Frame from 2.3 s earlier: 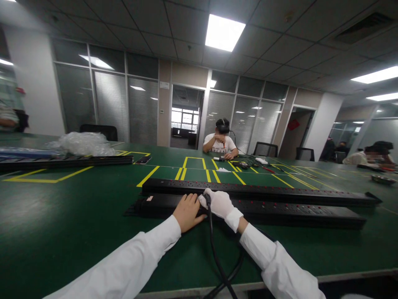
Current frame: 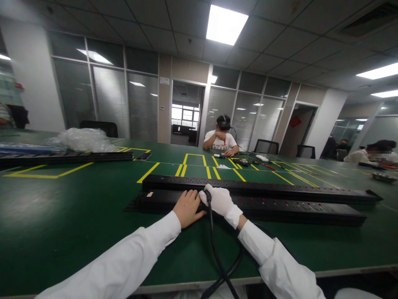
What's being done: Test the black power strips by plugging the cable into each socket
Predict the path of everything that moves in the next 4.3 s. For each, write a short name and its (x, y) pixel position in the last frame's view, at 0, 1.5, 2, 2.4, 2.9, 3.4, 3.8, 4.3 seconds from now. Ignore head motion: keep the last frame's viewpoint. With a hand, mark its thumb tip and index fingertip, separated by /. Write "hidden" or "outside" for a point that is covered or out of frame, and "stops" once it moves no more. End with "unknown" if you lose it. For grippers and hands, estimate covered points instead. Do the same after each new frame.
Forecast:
black power cable with plug: (208, 196) (217, 185) (224, 191) (223, 194) (221, 193) (220, 193) (220, 198) (220, 199)
right hand: (203, 192)/(207, 191) (212, 183)/(211, 189) (218, 189)/(219, 194) (217, 191)/(218, 194) (214, 192)/(217, 193) (213, 191)/(216, 193) (214, 195)/(217, 194) (216, 193)/(218, 195)

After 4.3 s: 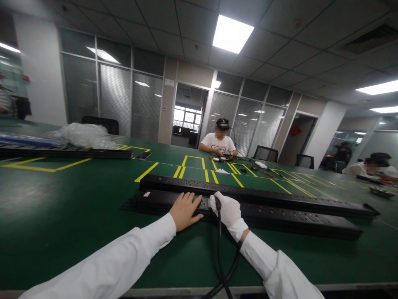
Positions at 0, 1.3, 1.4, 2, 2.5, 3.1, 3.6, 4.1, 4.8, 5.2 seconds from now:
black power cable with plug: (218, 203) (205, 201) stops
long black power strip: (239, 212) (227, 210) stops
left hand: (202, 214)/(203, 197) (196, 207)/(194, 192) stops
right hand: (214, 198)/(216, 199) (200, 195)/(203, 196) stops

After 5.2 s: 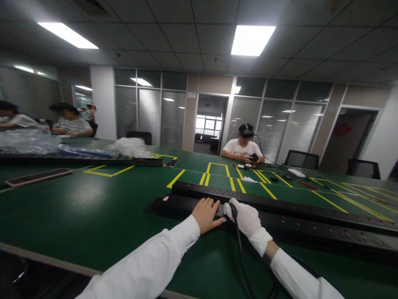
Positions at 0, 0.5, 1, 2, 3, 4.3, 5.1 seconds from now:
left hand: (225, 220)/(221, 201) (225, 220)/(221, 202) (224, 220)/(222, 203) (229, 224)/(227, 207) (229, 224)/(228, 210) (229, 224)/(227, 209) (229, 224)/(229, 206)

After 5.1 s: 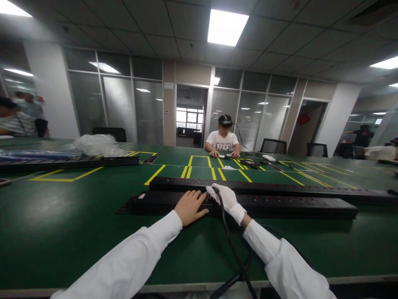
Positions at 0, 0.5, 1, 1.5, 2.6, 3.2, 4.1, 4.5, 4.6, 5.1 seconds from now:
black power cable with plug: (216, 191) (232, 186) (234, 189) (226, 194) (227, 199) (226, 198) (208, 198) stops
long black power strip: (234, 205) (234, 205) (234, 205) (234, 205) (234, 205) (234, 205) (223, 206) stops
right hand: (209, 188)/(212, 192) (226, 180)/(221, 189) (226, 185)/(226, 191) (220, 191)/(224, 192) (221, 192)/(224, 194) (221, 193)/(225, 195) (203, 193)/(207, 194) stops

